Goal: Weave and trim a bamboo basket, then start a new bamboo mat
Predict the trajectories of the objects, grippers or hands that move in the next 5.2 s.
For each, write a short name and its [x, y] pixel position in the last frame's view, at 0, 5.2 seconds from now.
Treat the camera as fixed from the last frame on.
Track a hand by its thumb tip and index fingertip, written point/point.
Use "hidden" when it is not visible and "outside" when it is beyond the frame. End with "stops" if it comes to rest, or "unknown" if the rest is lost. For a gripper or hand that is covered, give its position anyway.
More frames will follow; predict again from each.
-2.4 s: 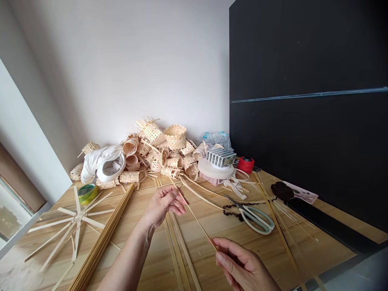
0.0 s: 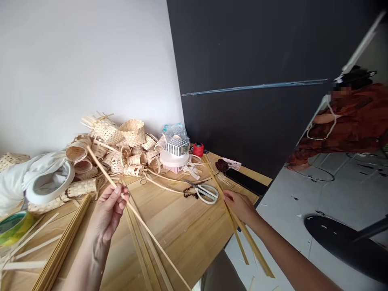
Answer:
long flat pale bamboo strip: [135, 213] [145, 226]
long flat yellowish bamboo strip: [233, 212] [202, 223]
left hand: [124, 188]/[122, 186] [107, 187]/[119, 185]

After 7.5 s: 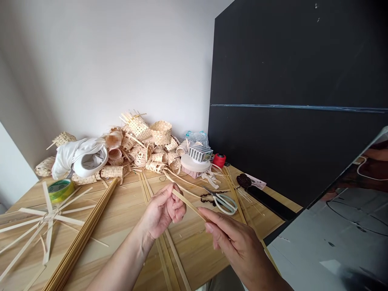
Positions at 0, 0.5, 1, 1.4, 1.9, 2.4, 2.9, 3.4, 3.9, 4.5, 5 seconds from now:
long flat pale bamboo strip: [215, 226] [210, 229] [191, 219] [173, 193] [157, 180] [153, 175] [153, 177] [152, 174] [148, 167] [141, 164] [143, 164]
left hand: [175, 185]/[174, 200] [170, 183]/[174, 199] [127, 162]/[126, 169] [173, 185]/[173, 188] [173, 183]/[169, 187] [171, 183]/[168, 184] [171, 185]/[168, 183] [171, 184]/[167, 190] [177, 192]/[173, 194] [172, 201]/[175, 195] [173, 194]/[173, 192]
right hand: [210, 221]/[194, 208] [204, 219]/[191, 212] [201, 224]/[204, 241] [185, 204]/[181, 213] [185, 208]/[178, 215] [184, 220]/[176, 215] [184, 218]/[178, 216] [190, 211]/[183, 209] [182, 208]/[176, 210] [185, 209]/[176, 207] [185, 212]/[178, 211]

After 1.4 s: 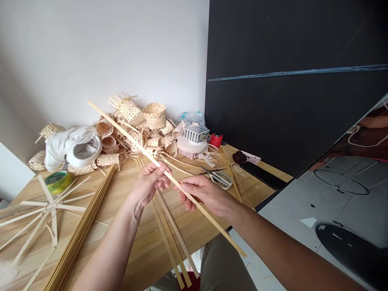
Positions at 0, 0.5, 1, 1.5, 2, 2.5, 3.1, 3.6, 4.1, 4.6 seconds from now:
long flat pale bamboo strip: [167, 174] [150, 163] [146, 159] [145, 161] [145, 158] [139, 151] [132, 149] [135, 148] [135, 149] [138, 150]
left hand: [167, 166]/[167, 169] [166, 164]/[163, 168] [165, 164]/[163, 166] [165, 167]/[162, 165] [165, 165]/[162, 172] [171, 173]/[168, 175] [167, 182]/[170, 176] [167, 175]/[167, 173] stops
right hand: [180, 183]/[176, 192] [180, 186]/[174, 194] [180, 197]/[172, 195] [179, 197]/[174, 195] [185, 189]/[179, 188] [178, 187]/[172, 189] [180, 188]/[172, 187] [181, 190]/[174, 190] stops

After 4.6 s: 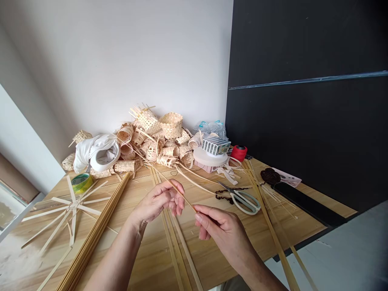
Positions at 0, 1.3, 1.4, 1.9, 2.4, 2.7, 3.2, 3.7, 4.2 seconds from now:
long flat pale bamboo strip: [152, 162] [159, 166] [160, 167] [154, 166] [154, 168] [163, 168] [164, 174] [176, 158] [165, 165]
left hand: [178, 193]/[182, 193] [175, 187]/[174, 195] [176, 187]/[174, 196] [172, 179]/[173, 181] [171, 175]/[170, 184] [179, 176]/[177, 184] [189, 199]/[182, 201] [177, 215]/[178, 221] [156, 224]/[158, 230]
right hand: [196, 213]/[188, 214] [193, 210]/[191, 227] [193, 211]/[193, 229] [195, 210]/[187, 211] [201, 216]/[192, 213] [201, 221]/[195, 220] [196, 211]/[192, 210] [165, 182]/[168, 189] [156, 178]/[162, 183]

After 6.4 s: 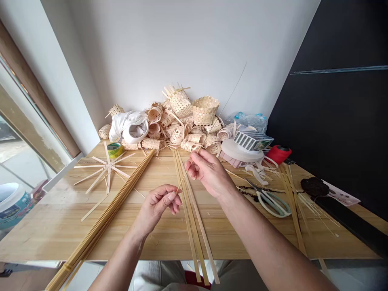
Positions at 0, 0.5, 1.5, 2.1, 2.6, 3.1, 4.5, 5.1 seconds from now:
long flat pale bamboo strip: [209, 135] [210, 123] [206, 122] [170, 182] [183, 199] [216, 231] [209, 219] [210, 223]
left hand: [175, 193]/[181, 194] [178, 193]/[181, 198] [178, 193]/[181, 204] [151, 159]/[155, 154] [141, 157]/[142, 156] [187, 177]/[169, 158] [173, 175]/[167, 169] [173, 176]/[168, 172]

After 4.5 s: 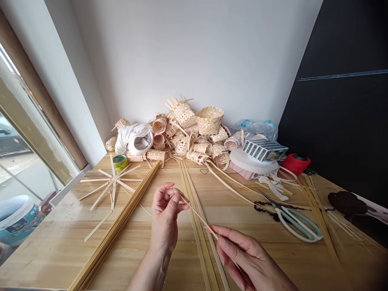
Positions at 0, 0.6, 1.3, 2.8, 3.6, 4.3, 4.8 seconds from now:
long flat pale bamboo strip: [224, 249] [226, 255] [228, 256] [226, 255] [245, 276] [260, 263] [251, 264]
left hand: [180, 194]/[174, 186] [180, 196]/[174, 191] [178, 197]/[172, 193] [180, 198]/[173, 194] [184, 202]/[188, 213] [194, 202]/[202, 211] [193, 203]/[201, 203]
right hand: [218, 234]/[204, 234] [213, 238]/[210, 256] [213, 232]/[201, 230] [211, 231]/[203, 235] [230, 264]/[210, 241] [239, 245]/[220, 229] [228, 245]/[214, 230]

